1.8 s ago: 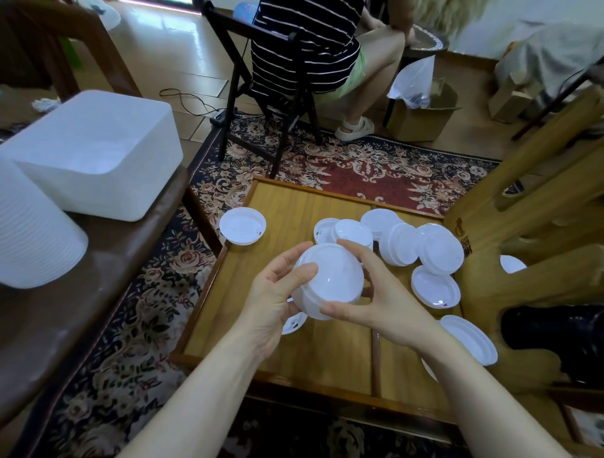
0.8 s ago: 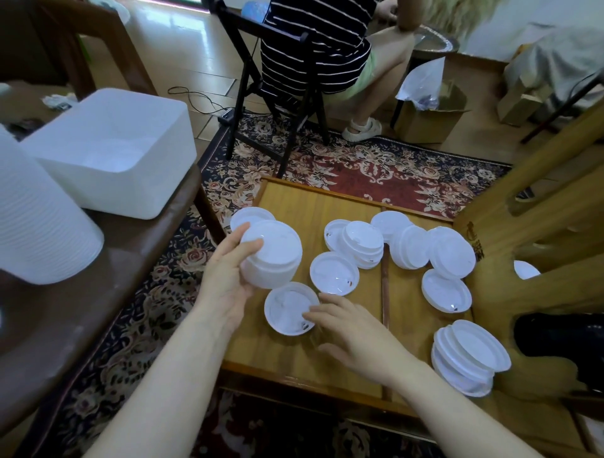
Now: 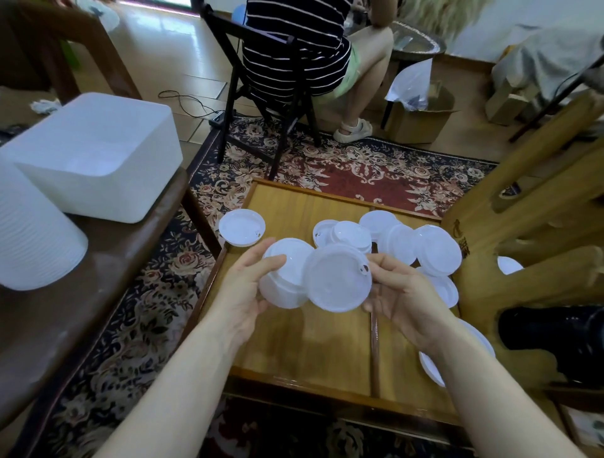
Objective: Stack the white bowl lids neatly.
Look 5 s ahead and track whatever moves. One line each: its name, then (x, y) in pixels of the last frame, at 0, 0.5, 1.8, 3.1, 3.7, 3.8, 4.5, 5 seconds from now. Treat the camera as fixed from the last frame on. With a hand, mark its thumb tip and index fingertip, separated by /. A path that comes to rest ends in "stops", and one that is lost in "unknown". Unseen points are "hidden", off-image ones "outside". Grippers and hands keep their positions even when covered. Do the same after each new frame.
stack of white plastic lids: (286, 274) (314, 304) (321, 298) (339, 307) (335, 309) (335, 309) (339, 316) (340, 319)
white plastic lid: (475, 340) (475, 340) (475, 340) (465, 344) (447, 326) (435, 329) (421, 343) (421, 343)
small bunch of white lids: (449, 354) (449, 354) (449, 354) (449, 354) (449, 354) (449, 354) (434, 346) (420, 312)
left hand: (285, 257)/(278, 235) (318, 282)/(316, 257) (322, 274)/(323, 257) (335, 302)/(333, 268) (339, 306)/(331, 268) (339, 307)/(331, 269) (335, 309)/(336, 275) (346, 315)/(336, 277)
right hand: (362, 265)/(352, 267) (330, 277)/(340, 252) (328, 319)/(328, 252) (440, 330)/(443, 295) (434, 316)/(439, 323) (420, 323)/(424, 325) (424, 360)/(434, 305) (406, 337)/(422, 275)

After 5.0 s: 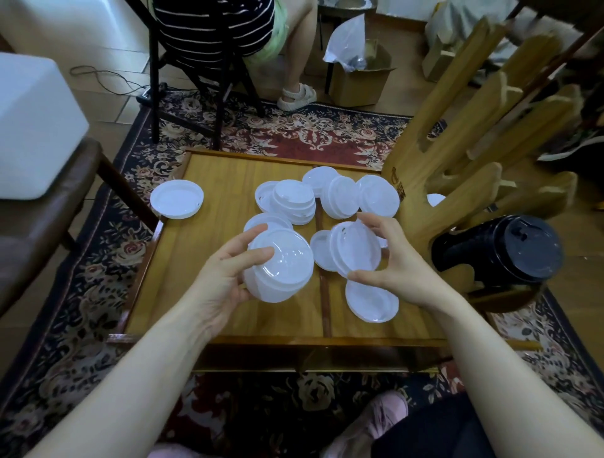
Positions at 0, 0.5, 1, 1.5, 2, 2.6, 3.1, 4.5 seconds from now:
stack of white plastic lids: (278, 265) (282, 282) (284, 277) (288, 267) (290, 265) (285, 263) stops
small bunch of white lids: (355, 248) (302, 258) (298, 261) (293, 257) (295, 259) hidden hidden hidden
small bunch of white lids: (372, 300) (372, 300) (372, 300) (372, 300) (372, 300) (364, 294) (345, 233) (297, 246)
left hand: (281, 259)/(272, 228) (280, 255)/(281, 235) (286, 251)/(283, 235) (278, 253)/(280, 228) (284, 255)/(286, 229) (279, 249)/(276, 225) (285, 251)/(278, 227) (299, 251)/(288, 220)
right hand: (346, 275)/(357, 215) (305, 285)/(291, 234) (290, 298)/(276, 235) (278, 297)/(284, 221) (278, 297)/(294, 227) (353, 322)/(353, 253) (361, 238)/(347, 186) (284, 278)/(300, 212)

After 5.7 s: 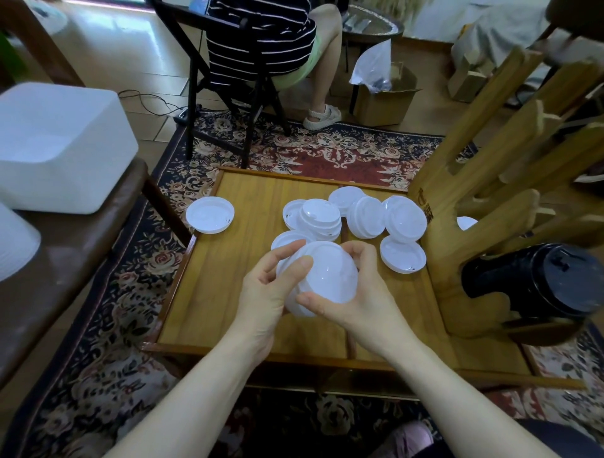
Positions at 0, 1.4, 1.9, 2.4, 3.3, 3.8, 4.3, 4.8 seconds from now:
stack of white plastic lids: (319, 279) (319, 278) (322, 283) (318, 283) (310, 292) (312, 290) (320, 276) (302, 275)
small bunch of white lids: (329, 272) (331, 270) (341, 266) (338, 264) (338, 271) (331, 274) (328, 268) hidden
left hand: (320, 261)/(309, 243) (311, 261)/(308, 234) (308, 270)/(313, 244) (311, 263)/(307, 243) (302, 266)/(309, 250) (319, 273)/(310, 247) (308, 265)/(311, 240) (292, 263)/(301, 238)
right hand: (297, 300)/(337, 250) (311, 301)/(323, 236) (307, 283)/(347, 245) (314, 274)/(335, 240) (337, 301)/(325, 234) (325, 308)/(316, 242) (314, 308)/(319, 229) (374, 254)/(381, 227)

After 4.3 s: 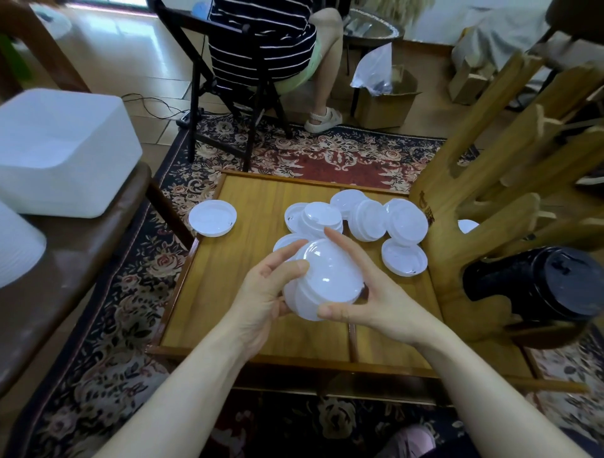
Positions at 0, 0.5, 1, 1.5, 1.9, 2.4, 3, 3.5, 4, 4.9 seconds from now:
stack of white plastic lids: (322, 280) (304, 278) (303, 270) (306, 273) (307, 279) (314, 274) (319, 272) (301, 249) (297, 239) (305, 253)
white plastic lid: (404, 257) (404, 257) (396, 258) (335, 234) (332, 241) (324, 257) (321, 256) hidden hidden hidden
white plastic lid: (373, 219) (373, 219) (373, 219) (373, 219) (373, 219) (373, 219) (373, 219) (370, 214) (367, 213) (320, 229)
left hand: (310, 269)/(313, 244) (295, 267)/(303, 242) (293, 264)/(288, 235) (311, 264)/(296, 233) (310, 260)/(302, 234) (299, 256)/(306, 242) (311, 271)/(311, 240) (289, 242)/(292, 222) (289, 229)/(290, 214) (303, 221)/(307, 218)
right hand: (316, 311)/(321, 233) (375, 258)/(382, 231) (405, 267)/(403, 270) (335, 283)/(350, 211) (330, 278)/(342, 214) (309, 287)/(332, 241) (321, 272)/(322, 237) (355, 221)/(371, 198) (353, 229)/(374, 191) (324, 270)/(299, 220)

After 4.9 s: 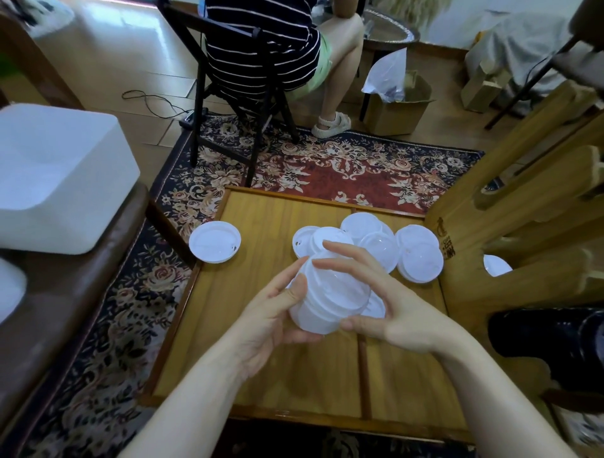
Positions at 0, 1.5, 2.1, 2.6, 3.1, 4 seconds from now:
stack of white plastic lids: (319, 304) (309, 282) (311, 293) (309, 310) (313, 319) (312, 311)
small bunch of white lids: (379, 251) (375, 255) (346, 268) (340, 294) (338, 309) (326, 309)
left hand: (319, 274)/(321, 258) (300, 276)/(300, 252) (304, 282)/(307, 260) (304, 289)/(311, 271) (302, 290)/(312, 275) (320, 312)/(309, 271)
right hand: (340, 324)/(314, 268) (362, 262)/(385, 230) (349, 300)/(345, 229) (340, 329)/(329, 257) (337, 342)/(322, 270) (308, 343)/(309, 273)

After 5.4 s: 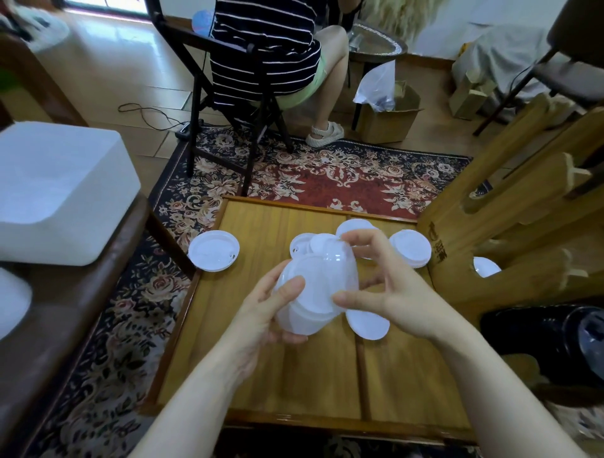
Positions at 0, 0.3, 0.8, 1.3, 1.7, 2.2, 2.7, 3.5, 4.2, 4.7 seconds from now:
stack of white plastic lids: (307, 296) (304, 300) (298, 292) (301, 296) (305, 297) (306, 298) (304, 291) (308, 287) (298, 302) (311, 308)
white plastic lid: (337, 274) (332, 281) (325, 270) (325, 277) (327, 283) (324, 284) (311, 284) hidden hidden hidden
small bunch of white lids: (410, 247) (410, 247) (410, 247) (410, 247) (410, 247) (410, 247) (410, 247) (404, 248) (324, 283) (324, 285)
left hand: (304, 283)/(302, 262) (303, 278)/(305, 263) (293, 266)/(300, 253) (305, 278)/(305, 257) (295, 276)/(302, 257) (295, 279)/(299, 260) (298, 281)/(296, 256) (298, 278)/(296, 253) (298, 280)/(300, 259) (300, 273)/(314, 268)
right hand: (330, 298)/(338, 239) (322, 309)/(311, 253) (321, 305)/(312, 241) (323, 309)/(315, 246) (326, 317)/(315, 253) (312, 323)/(316, 254) (321, 287)/(320, 247) (389, 261)/(413, 230) (328, 320)/(307, 257) (325, 318)/(304, 272)

